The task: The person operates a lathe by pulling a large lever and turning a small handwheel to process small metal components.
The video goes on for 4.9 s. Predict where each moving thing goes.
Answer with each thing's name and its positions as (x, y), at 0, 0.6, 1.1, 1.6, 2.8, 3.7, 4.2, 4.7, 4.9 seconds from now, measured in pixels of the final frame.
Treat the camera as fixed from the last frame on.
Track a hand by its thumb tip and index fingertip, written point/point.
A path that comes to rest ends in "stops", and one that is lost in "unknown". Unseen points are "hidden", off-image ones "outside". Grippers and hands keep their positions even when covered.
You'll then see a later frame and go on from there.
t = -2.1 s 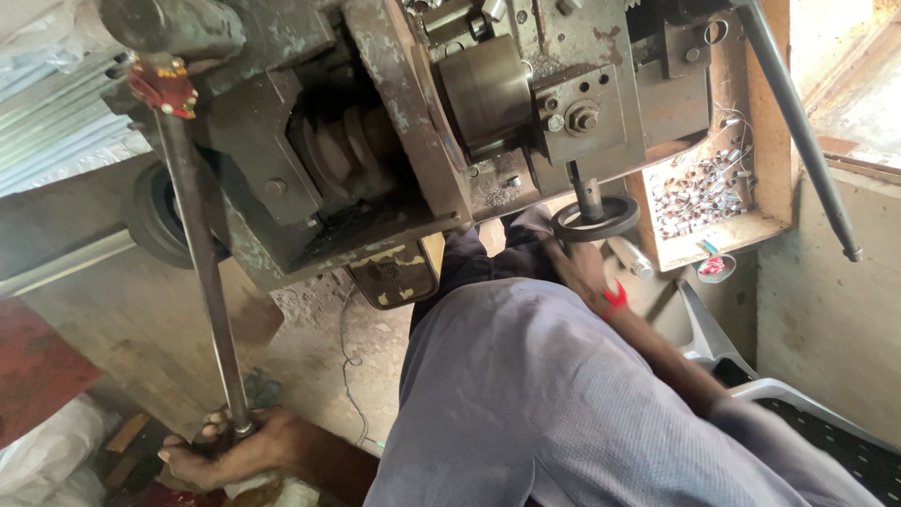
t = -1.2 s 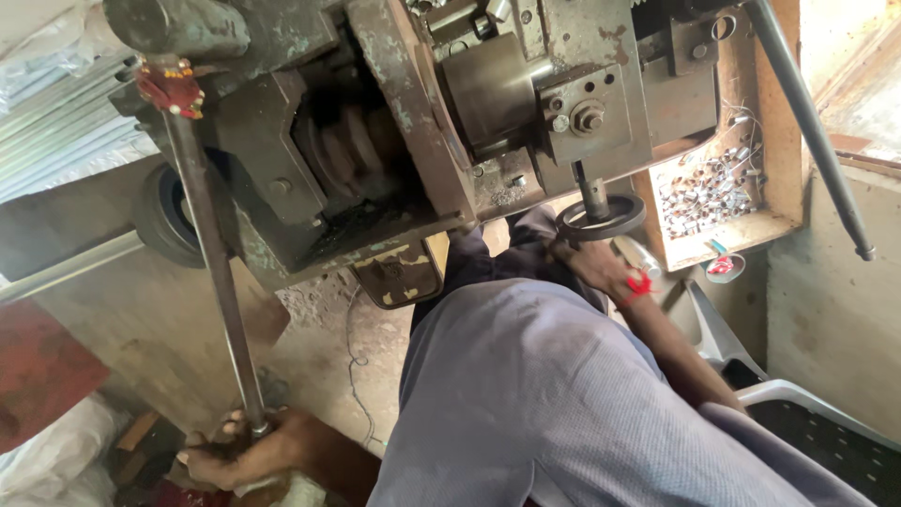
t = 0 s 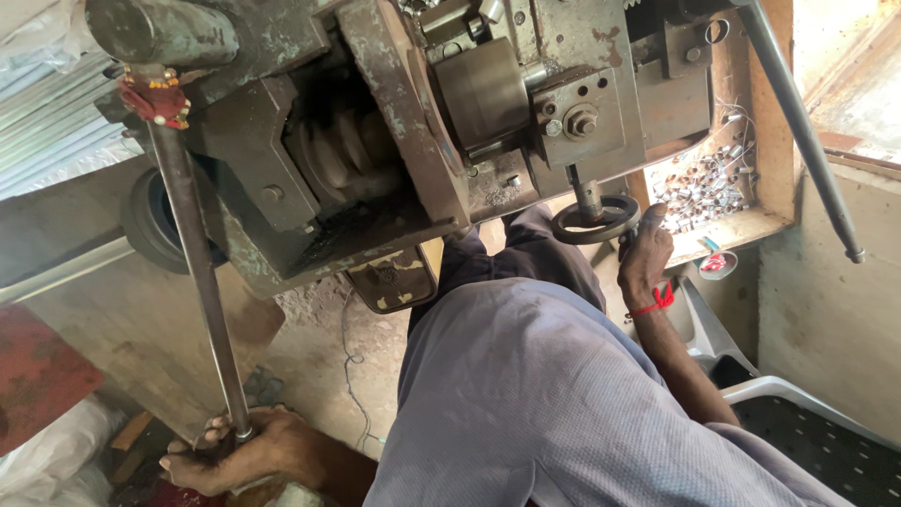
left hand: (167, 462)/(186, 446) (167, 470)/(171, 442) (257, 413)/(202, 464) (163, 472)/(182, 447) (167, 476)/(170, 441) (172, 473)/(183, 445) (162, 477)/(171, 442) (168, 469)/(175, 439) (165, 470)/(178, 443)
right hand: (666, 209)/(626, 246) (575, 228)/(573, 222) (603, 229)/(596, 212) (613, 223)/(602, 215) (638, 214)/(617, 231) (586, 230)/(576, 225) (560, 244)/(559, 243) (661, 215)/(626, 251) (664, 213)/(627, 248)

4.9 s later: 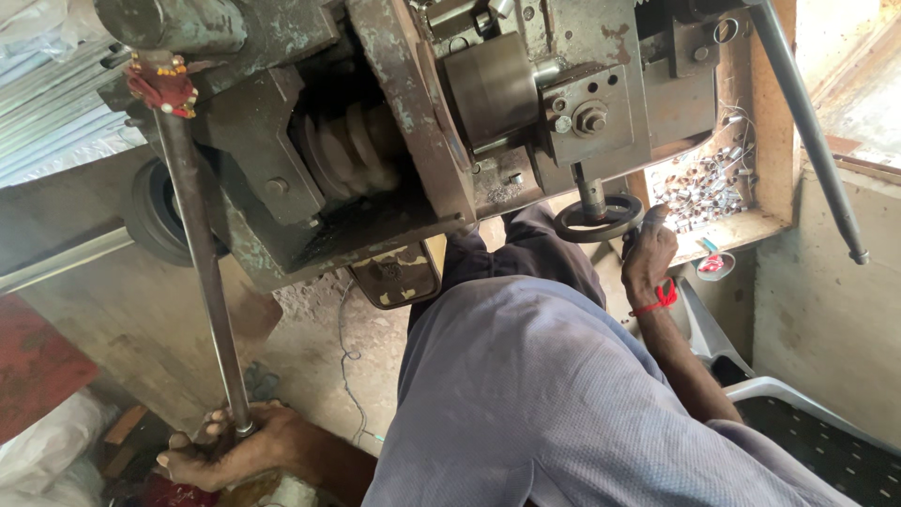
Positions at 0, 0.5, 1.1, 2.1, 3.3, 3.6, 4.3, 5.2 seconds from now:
left hand: (162, 465)/(175, 437) (168, 469)/(176, 437) (235, 419)/(186, 461) (206, 441)/(173, 445) (219, 412)/(182, 461) (203, 424)/(155, 463) (206, 431)/(163, 451) (158, 462)/(157, 432)
right hand: (668, 209)/(629, 245) (572, 242)/(573, 227) (595, 221)/(596, 220) (661, 214)/(623, 248) (560, 235)/(556, 227) (565, 232)/(560, 225) (640, 214)/(611, 243) (572, 223)/(574, 221)

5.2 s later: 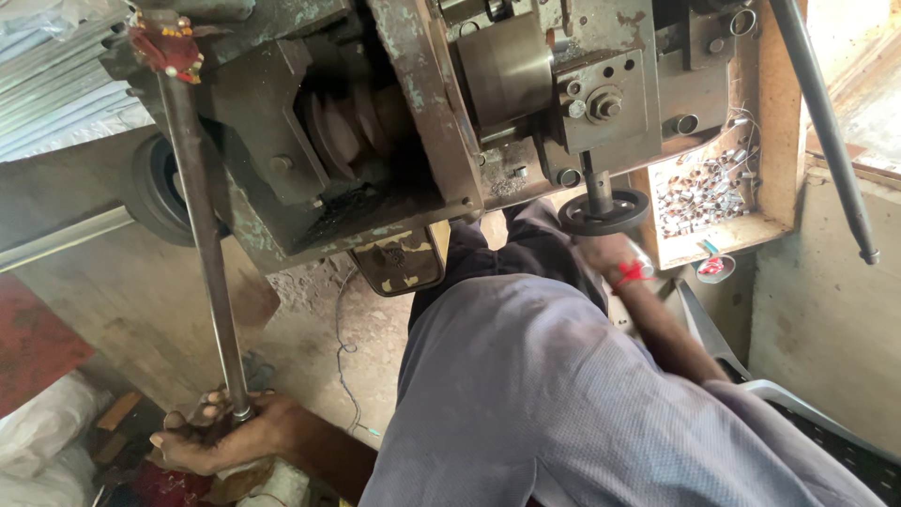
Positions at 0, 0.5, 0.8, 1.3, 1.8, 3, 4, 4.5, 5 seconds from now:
left hand: (156, 448)/(155, 419) (247, 392)/(183, 441) (219, 403)/(166, 440) (221, 392)/(169, 440) (218, 386)/(169, 434) (161, 449)/(181, 416) (216, 394)/(171, 436) (250, 391)/(181, 435) (219, 398)/(169, 437)
right hand: (576, 216)/(578, 215) (602, 215)/(597, 211) (598, 241)/(587, 245) (640, 207)/(607, 228) (674, 201)/(636, 239) (567, 230)/(568, 234) (674, 202)/(637, 239) (609, 220)/(596, 236) (575, 243)/(567, 244)

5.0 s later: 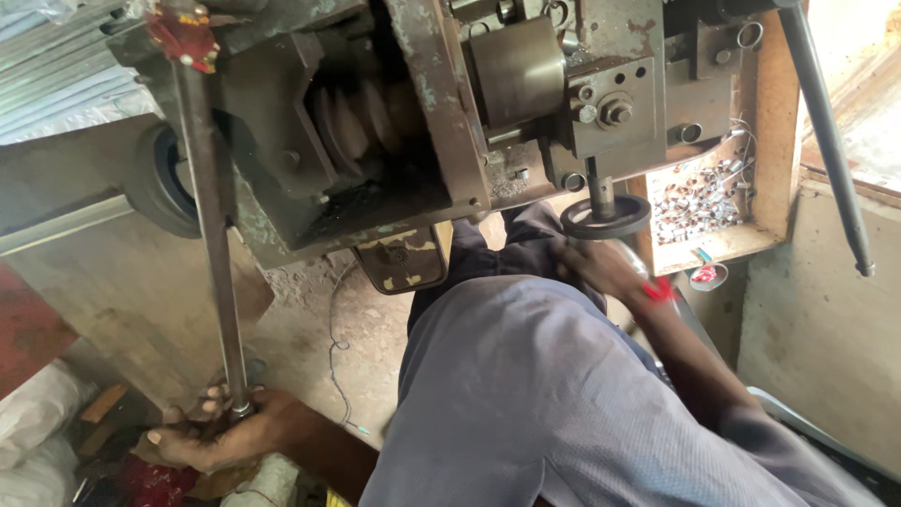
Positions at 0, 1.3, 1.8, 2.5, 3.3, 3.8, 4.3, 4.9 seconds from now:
left hand: (212, 395)/(160, 434) (195, 410)/(145, 431) (198, 397)/(151, 429) (213, 404)/(163, 433) (152, 445)/(163, 415) (201, 408)/(153, 439) (203, 399)/(153, 432) (235, 391)/(180, 437)
right hand: (575, 247)/(567, 248) (672, 208)/(632, 246) (632, 219)/(608, 247) (596, 218)/(590, 216) (612, 228)/(597, 242) (664, 210)/(628, 243) (565, 234)/(569, 242) (600, 222)/(595, 220)

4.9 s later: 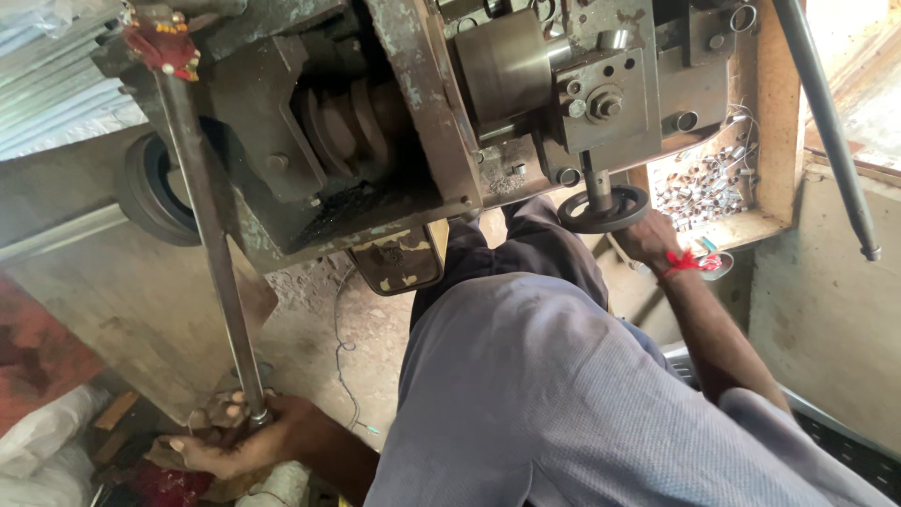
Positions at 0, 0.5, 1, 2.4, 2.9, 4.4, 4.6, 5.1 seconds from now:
left hand: (237, 395)/(184, 442) (195, 417)/(147, 438) (212, 393)/(160, 441) (226, 409)/(176, 436) (147, 447)/(168, 418) (156, 448)/(171, 422) (161, 447)/(182, 418) (156, 440)/(173, 419)
right hand: (601, 216)/(597, 214) (608, 208)/(604, 204) (659, 202)/(621, 234) (602, 215)/(592, 210) (593, 215)/(583, 201) (627, 215)/(622, 209) (572, 246)/(571, 246) (585, 247)/(581, 228)

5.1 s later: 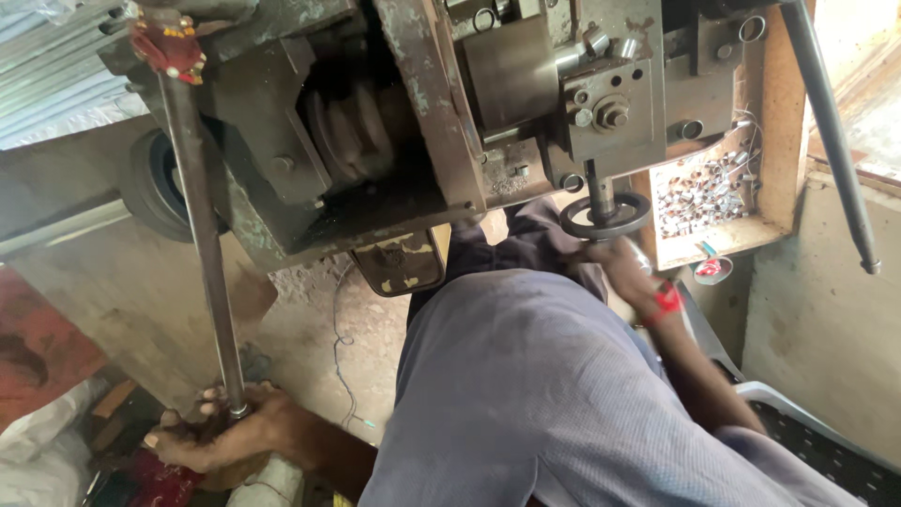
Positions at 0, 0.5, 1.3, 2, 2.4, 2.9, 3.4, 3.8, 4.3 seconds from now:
left hand: (150, 439)/(167, 416) (161, 441)/(176, 414) (157, 444)/(170, 417) (226, 404)/(183, 445) (152, 445)/(168, 419) (209, 396)/(168, 441) (216, 402)/(166, 441) (212, 398)/(170, 439) (183, 432)/(157, 445)
right hand: (586, 251)/(582, 232) (633, 223)/(611, 247) (644, 219)/(616, 244) (589, 224)/(585, 218) (604, 242)/(595, 233) (639, 219)/(610, 238) (679, 206)/(640, 242) (561, 229)/(568, 227) (577, 229)/(576, 214)

